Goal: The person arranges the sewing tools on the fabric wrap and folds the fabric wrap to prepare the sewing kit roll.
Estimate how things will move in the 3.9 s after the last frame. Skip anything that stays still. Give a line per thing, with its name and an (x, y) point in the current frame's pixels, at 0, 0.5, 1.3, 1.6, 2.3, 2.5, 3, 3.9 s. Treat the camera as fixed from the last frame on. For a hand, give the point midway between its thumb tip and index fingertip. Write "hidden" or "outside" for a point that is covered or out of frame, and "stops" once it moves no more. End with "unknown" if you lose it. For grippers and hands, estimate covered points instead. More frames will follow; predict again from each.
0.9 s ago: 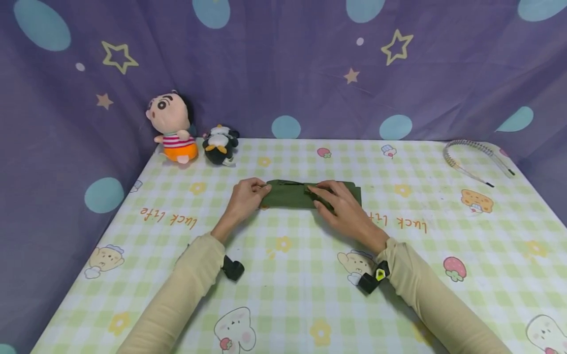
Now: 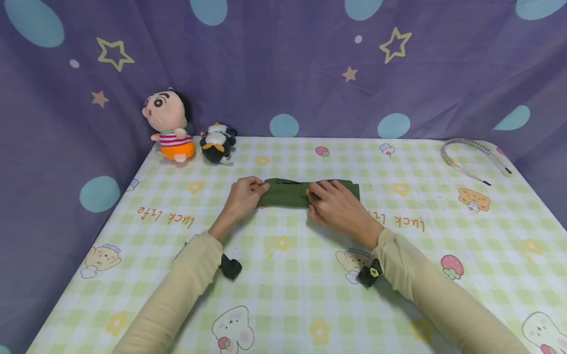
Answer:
right hand: (304, 200) (303, 201) (312, 194) (345, 184) (350, 193) stops

